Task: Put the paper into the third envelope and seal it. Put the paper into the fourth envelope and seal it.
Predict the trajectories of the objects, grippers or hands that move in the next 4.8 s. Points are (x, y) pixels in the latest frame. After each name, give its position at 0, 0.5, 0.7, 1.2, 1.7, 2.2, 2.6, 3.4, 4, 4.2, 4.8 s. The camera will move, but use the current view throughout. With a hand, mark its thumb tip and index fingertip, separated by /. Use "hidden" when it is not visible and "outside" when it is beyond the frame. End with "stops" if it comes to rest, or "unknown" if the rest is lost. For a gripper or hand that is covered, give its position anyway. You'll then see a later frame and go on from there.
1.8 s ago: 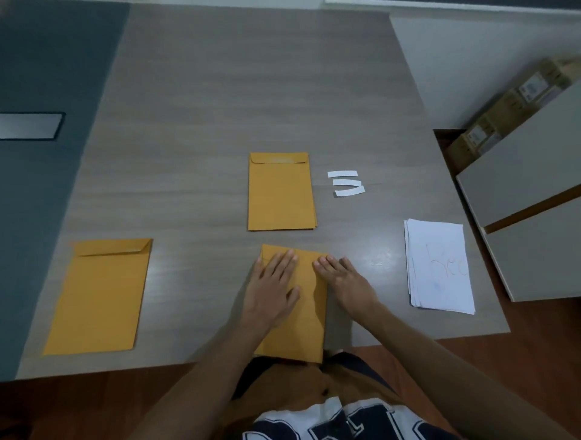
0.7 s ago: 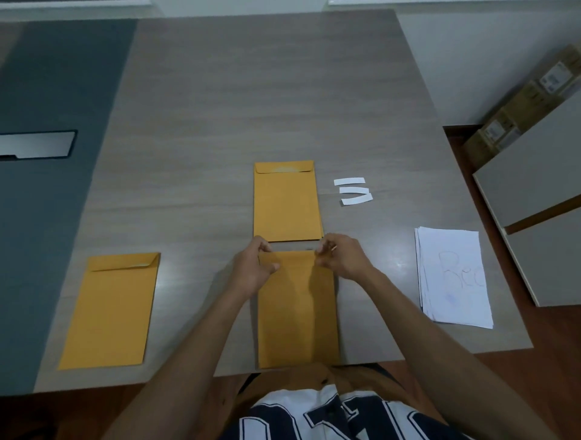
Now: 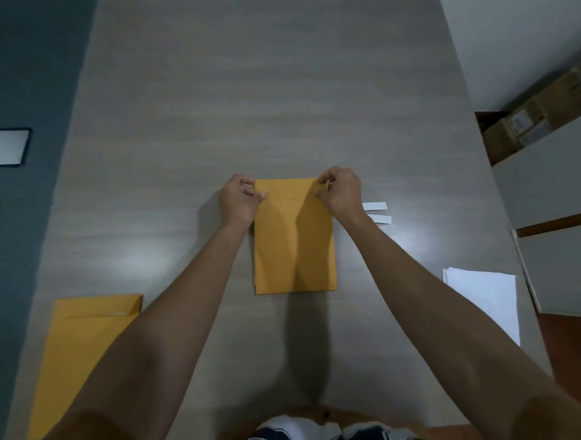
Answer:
yellow envelope: (77, 358) (77, 358) (77, 358) (77, 358) (92, 356) (191, 355) (251, 373) (259, 368) (262, 367) stops
left hand: (264, 194)/(254, 186) (266, 192)/(263, 178) (266, 190)/(262, 183) (253, 198)/(242, 185) (143, 310)/(116, 308) (228, 368)/(225, 354) (285, 398)/(293, 381) (324, 389)/(302, 325) (322, 385)/(302, 309) stops
right hand: (318, 192)/(318, 184) (314, 189)/(314, 175) (314, 187)/(314, 178) (306, 193)/(311, 178) (240, 284)/(245, 268) (269, 346)/(279, 320) (309, 380)/(316, 354) (336, 361)/(331, 333) (318, 329)/(313, 310) stops

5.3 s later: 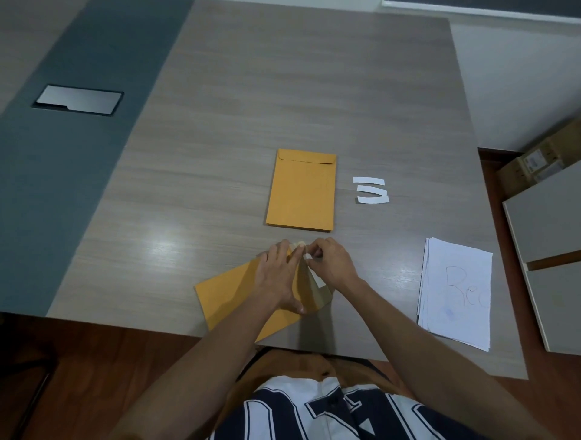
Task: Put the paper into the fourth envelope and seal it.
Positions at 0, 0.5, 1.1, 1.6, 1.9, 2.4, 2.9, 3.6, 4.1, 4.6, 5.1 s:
white paper sheets with red writing: (458, 292) (458, 292) (458, 292) (458, 292) (458, 292) (458, 292) (458, 292) (458, 292) (458, 292) (458, 292) (476, 293)
white adhesive backing strip: (315, 272) (315, 272) (316, 271) (337, 226) (359, 180) (366, 172) (366, 173) (368, 173) (368, 172) stops
left hand: (306, 308)/(300, 242) (307, 308)/(301, 243) (306, 309)/(302, 243) (307, 309)/(300, 243) (304, 306)/(302, 240) (304, 304)/(301, 238) (305, 304)/(302, 238) (305, 305)/(302, 238) (305, 307)/(300, 246) (353, 285)/(349, 258) (439, 291)/(414, 282)
right hand: (308, 258)/(309, 251) (310, 260)/(309, 250) (314, 249)/(315, 254) (354, 220)/(351, 215) (375, 184)/(379, 182) (384, 160)/(382, 164) (379, 176)/(369, 170) (373, 186)/(369, 173) (372, 186)/(370, 175) (397, 224)/(397, 216) (470, 300)/(495, 302)

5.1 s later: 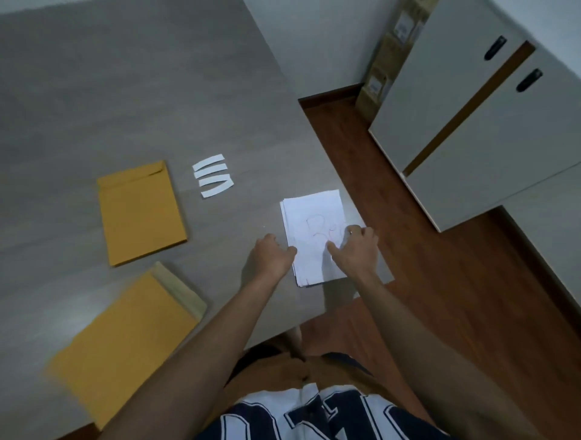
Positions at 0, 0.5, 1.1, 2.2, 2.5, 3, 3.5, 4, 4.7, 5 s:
white paper sheets with red writing: (317, 237) (328, 236) (284, 209) (273, 234) (276, 239) (218, 245) (178, 272) (167, 297) (139, 315) (139, 315)
left hand: (294, 248)/(281, 248) (313, 243)/(304, 243) (278, 224)/(268, 211) (252, 256)/(247, 243) (253, 260)/(248, 247) (160, 277)/(136, 272) (176, 300)/(121, 313) (174, 305)/(125, 314) (176, 348)/(123, 287) (176, 350)/(132, 277)
right hand: (329, 239)/(350, 230) (324, 242)/(348, 230) (294, 225)/(299, 215) (292, 239)/(300, 226) (293, 242)/(304, 226) (249, 242)/(259, 227) (222, 255)/(231, 242) (221, 278)/(224, 261) (197, 278)/(201, 272) (195, 281)/(198, 275)

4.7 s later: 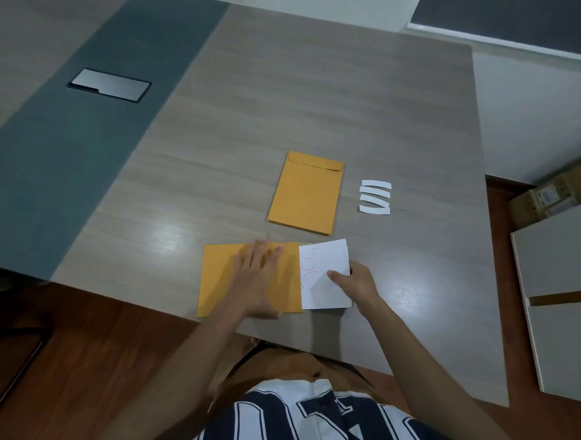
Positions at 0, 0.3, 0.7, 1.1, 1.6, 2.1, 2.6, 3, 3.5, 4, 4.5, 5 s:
yellow envelope: (252, 279) (250, 279) (249, 278) (245, 278) (257, 276) (264, 275) (260, 275) (264, 278) (260, 280) (260, 282) (262, 276) (261, 275)
left hand: (283, 314)/(278, 242) (280, 315)/(288, 239) (282, 311)/(291, 237) (283, 310)/(293, 235) (297, 308)/(300, 231) (307, 307)/(303, 232) (304, 302)/(296, 234) (296, 282)/(290, 251) (283, 262)/(295, 242) (276, 266)/(292, 242) (297, 289)/(299, 268) (296, 262)/(294, 238)
right hand: (329, 272)/(332, 269) (325, 272)/(327, 269) (312, 269)/(317, 265) (300, 267)/(308, 264) (313, 264)/(315, 271) (310, 271)/(305, 275) (315, 260)/(319, 262) (313, 260)/(315, 254) (301, 283)/(298, 268) (315, 307)/(314, 290) stops

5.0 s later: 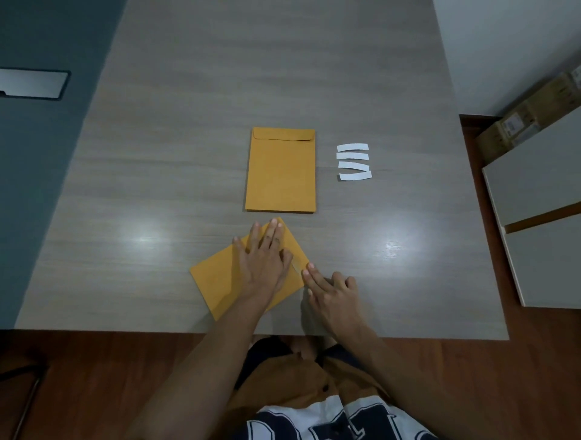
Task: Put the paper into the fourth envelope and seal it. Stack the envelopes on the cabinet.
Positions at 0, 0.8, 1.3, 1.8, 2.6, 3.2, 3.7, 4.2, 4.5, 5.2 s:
yellow envelope: (251, 270) (271, 292) (296, 246) (285, 179) (273, 190) (269, 180) (268, 190) (270, 190) (294, 182) outside
stack of yellow envelopes: hidden hidden hidden hidden (273, 187) (269, 178) (268, 187) (270, 188) (294, 182) outside
left hand: (285, 248)/(277, 223) (273, 239)/(261, 248) (278, 196)/(268, 197) (262, 135)/(249, 133) (263, 148)/(259, 150) (261, 170)/(250, 155) (255, 184)/(247, 170) (261, 192)/(245, 167) (280, 180)/(263, 152) outside
right hand: (313, 289)/(309, 271) (314, 274)/(313, 260) (334, 192)/(342, 195) (317, 129)/(325, 136) (290, 140)/(297, 144) (291, 158)/(298, 149) (289, 176)/(297, 160) (285, 180)/(300, 170) (314, 167)/(326, 161) outside

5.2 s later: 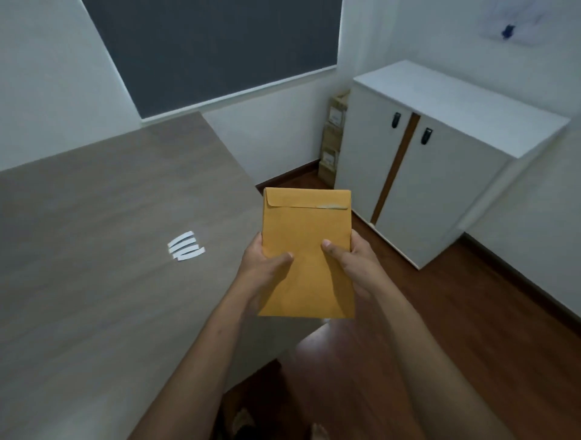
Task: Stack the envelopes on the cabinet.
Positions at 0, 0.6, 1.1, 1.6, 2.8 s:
yellow envelope: (307, 252) (432, 197) (455, 129) (462, 103) (442, 100)
stack of yellow envelopes: (307, 252) (432, 197) (455, 129) (462, 103) (442, 100)
left hand: (297, 242)/(277, 227) (414, 187)/(407, 177) (439, 123)/(432, 118) (451, 98)/(441, 92) (436, 93)/(429, 89)
right hand: (324, 238)/(328, 227) (456, 193)/(468, 191) (477, 127)/(483, 126) (479, 100)/(490, 103) (454, 98)/(465, 103)

